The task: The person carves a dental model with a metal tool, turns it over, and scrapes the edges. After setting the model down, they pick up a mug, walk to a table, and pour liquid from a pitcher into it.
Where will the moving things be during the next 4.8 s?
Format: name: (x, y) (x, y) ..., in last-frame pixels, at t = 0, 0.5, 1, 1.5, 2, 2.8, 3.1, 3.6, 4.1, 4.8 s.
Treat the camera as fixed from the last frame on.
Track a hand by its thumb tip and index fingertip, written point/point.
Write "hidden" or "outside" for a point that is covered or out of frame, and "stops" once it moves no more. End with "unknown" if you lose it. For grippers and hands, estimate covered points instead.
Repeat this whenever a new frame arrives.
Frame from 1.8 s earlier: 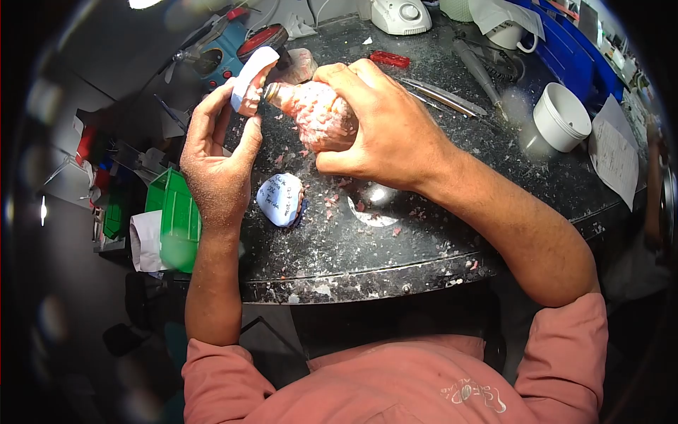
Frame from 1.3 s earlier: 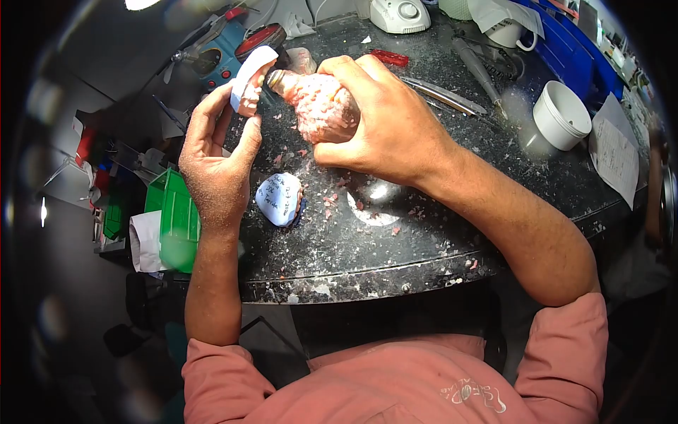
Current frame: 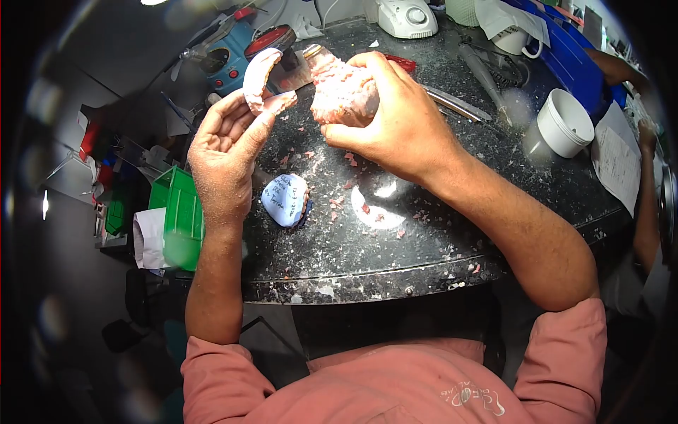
pink dental model with blue base: (261, 81) (257, 92) (255, 92) (255, 92) (251, 84) (256, 87) (254, 88) (251, 89) (248, 83) (263, 135)
wax-covered spirit lamp: (342, 91) (331, 108) (331, 117) (333, 113) (333, 111) (325, 114) (325, 112) (351, 93) (342, 98) (342, 98)
left hand: (268, 117)/(253, 90) (233, 111)/(253, 100) (241, 112)/(255, 95) (243, 113)/(256, 94) (268, 119)/(233, 92) (277, 124)/(235, 92) unknown
right hand: (330, 133)/(359, 67) (327, 150)/(344, 83) (328, 156)/(343, 91) (327, 153)/(348, 88) (326, 152)/(350, 89) (321, 155)/(344, 101) (324, 153)/(346, 104) (341, 128)/(360, 80) (367, 124)/(370, 55) (434, 83)/(441, 82)

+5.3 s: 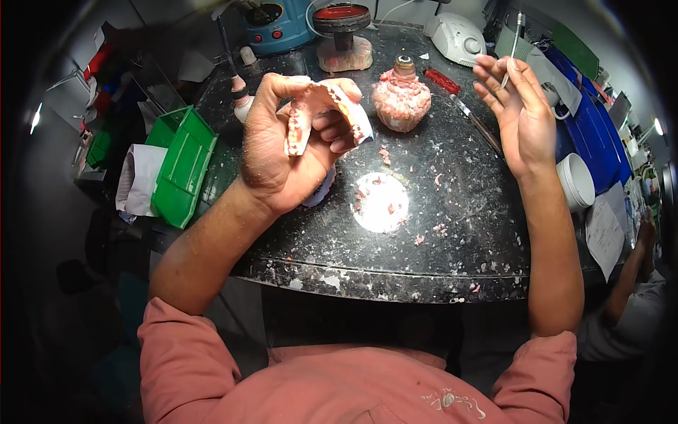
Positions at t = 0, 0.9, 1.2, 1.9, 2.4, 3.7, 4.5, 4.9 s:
pink dental model with blue base: (324, 112) (338, 123) (343, 135) (347, 140) (348, 141) (368, 162) (346, 137) (345, 139)
double-ended metal wax carver: (512, 53) (477, 165) (475, 169) (475, 172) (476, 173) (514, 109) (490, 134) (489, 139)
left hand: (293, 71)/(356, 92) (385, 160)/(348, 70) (390, 169)/(356, 70) (391, 171)/(356, 76) (395, 173)/(357, 78) (364, 124)/(388, 122) (325, 94)/(369, 103) (347, 105)/(383, 95)
right hand: (512, 63)/(494, 63) (426, 165)/(418, 136) (423, 168)/(412, 142) (417, 170)/(405, 149) (410, 171)/(399, 152) (491, 106)/(454, 90) (457, 118)/(452, 93) (446, 132)/(447, 105)

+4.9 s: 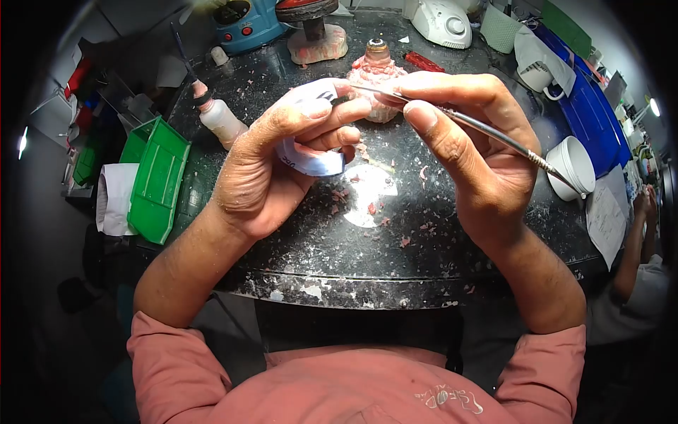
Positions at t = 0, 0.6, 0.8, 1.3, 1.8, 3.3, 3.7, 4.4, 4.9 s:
pink dental model with blue base: (307, 138) (321, 142) (316, 152) (314, 163) (311, 165) (310, 174) stops
double-ended metal wax carver: (477, 125) (494, 148) (495, 147) (495, 160) (491, 162) (487, 167) (487, 170) (482, 176) (478, 190)
left hand: (302, 98)/(350, 83) (342, 152)/(341, 84) (352, 175)/(344, 93) (346, 176)/(334, 121) (339, 179)/(332, 129) (349, 180)/(331, 137) (351, 186)/(327, 135) (364, 190)/(322, 133) (352, 186)/(314, 131)
right hand: (421, 120)/(421, 86) (439, 140)/(436, 117) (439, 143)/(436, 120) (424, 150)/(425, 129) (415, 155)/(415, 128) (425, 170)/(426, 140) (426, 175)/(423, 144) (425, 181)/(409, 152) (409, 196)/(394, 159)

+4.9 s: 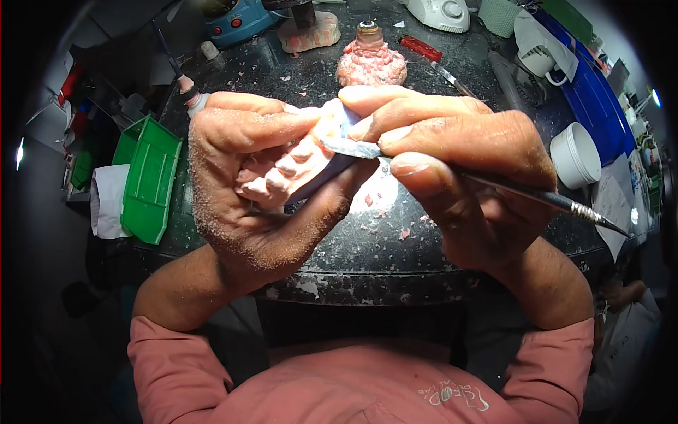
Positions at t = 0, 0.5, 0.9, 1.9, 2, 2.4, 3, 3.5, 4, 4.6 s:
pink dental model with blue base: (299, 164) (300, 164) (300, 167) (304, 166) (305, 166) (301, 153) (315, 149) (313, 134) (333, 106) (309, 139)
double-ended metal wax carver: (483, 180) (478, 194) (486, 191) (498, 175) (500, 176) (503, 157) (494, 160) (533, 120) (536, 55) (459, 164)
left hand: (342, 178)/(295, 119) (353, 188)/(298, 122) (359, 197)/(301, 125) (346, 180)/(310, 129) (345, 179)/(308, 128) (345, 173)/(311, 115) (330, 159)/(337, 97) (354, 152)/(339, 94) (352, 145)/(321, 72) (368, 155)/(358, 97)
right hand: (401, 188)/(385, 146) (387, 196)/(375, 149) (419, 198)/(400, 151) (392, 169)/(389, 139) (382, 162)/(393, 139) (434, 156)/(439, 104) (400, 143)/(395, 114) (500, 77)/(451, 27) (507, 54)/(429, 13) (383, 158)/(380, 128)

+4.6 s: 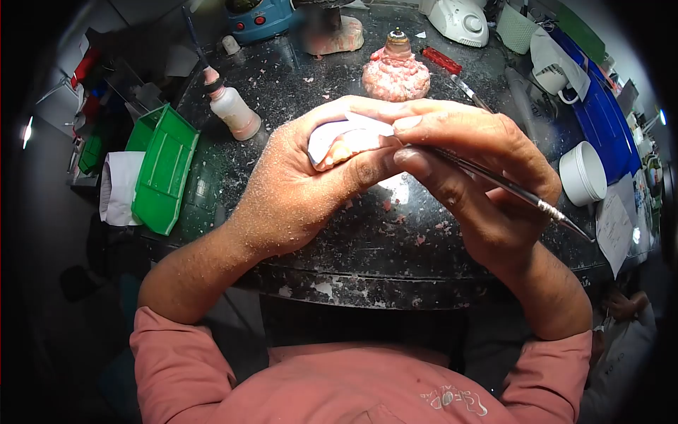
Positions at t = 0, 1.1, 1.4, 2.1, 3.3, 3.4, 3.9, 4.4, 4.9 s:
pink dental model with blue base: (344, 141) (335, 145) (336, 145) (333, 146) (339, 144) (340, 144) (370, 142) (367, 155) (366, 170)
double-ended metal wax carver: (487, 176) (472, 207) (468, 202) (468, 200) (484, 186) (475, 198) (548, 61) (463, 154) (461, 164)
left hand: (405, 162)/(390, 105) (378, 159)/(378, 120) (376, 158)/(379, 120) (371, 157)/(378, 121) (388, 156)/(382, 122) (390, 155)/(384, 121) (325, 76)/(399, 122) (325, 113)/(399, 128) (335, 121)/(411, 141)
right hand: (416, 165)/(421, 137) (389, 180)/(388, 161) (393, 179)/(387, 156) (389, 190)/(387, 161) (400, 185)/(393, 151) (396, 182)/(391, 155) (531, 80)/(477, 61) (409, 144)/(396, 114) (396, 163)/(386, 142)

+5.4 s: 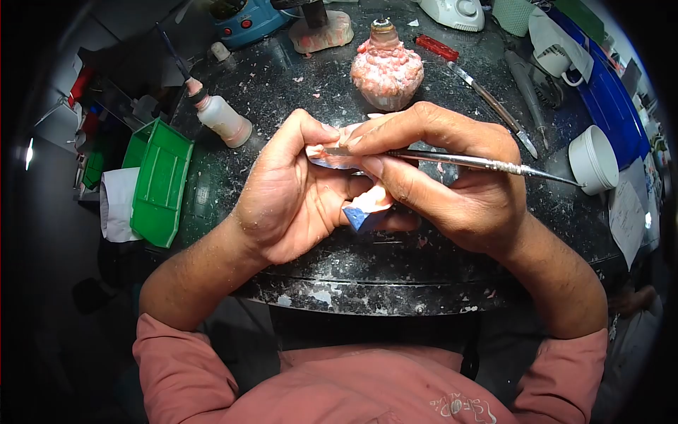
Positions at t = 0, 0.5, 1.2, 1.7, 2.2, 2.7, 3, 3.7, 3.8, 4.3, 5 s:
pink dental model with blue base: (356, 175) (359, 177) (359, 174) (341, 133) (343, 119) (321, 110) (315, 119) (310, 117) (308, 119) stops
double-ended metal wax carver: (456, 159) (457, 160) (458, 158) (460, 186) (559, 149) (446, 181) (428, 205) (426, 237) (420, 243) (413, 239) (421, 241)
left hand: (321, 127)/(401, 141) (325, 128)/(405, 141) (325, 127)/(393, 138) (313, 120)/(384, 116) (300, 107)/(381, 104) (274, 88)/(361, 80) (236, 94)/(349, 67) (239, 187)/(356, 71) (260, 181)/(357, 76) (256, 183)/(358, 82) (253, 82)/(371, 86)
right hand: (381, 167)/(368, 147) (390, 167)/(370, 154) (398, 171)/(376, 159) (391, 179)/(364, 159) (507, 113)/(469, 108) (388, 163)/(374, 132) (376, 186)/(378, 163) (373, 207)/(384, 199) (371, 212)/(384, 216) (374, 202)/(367, 213) (361, 204)/(358, 208)

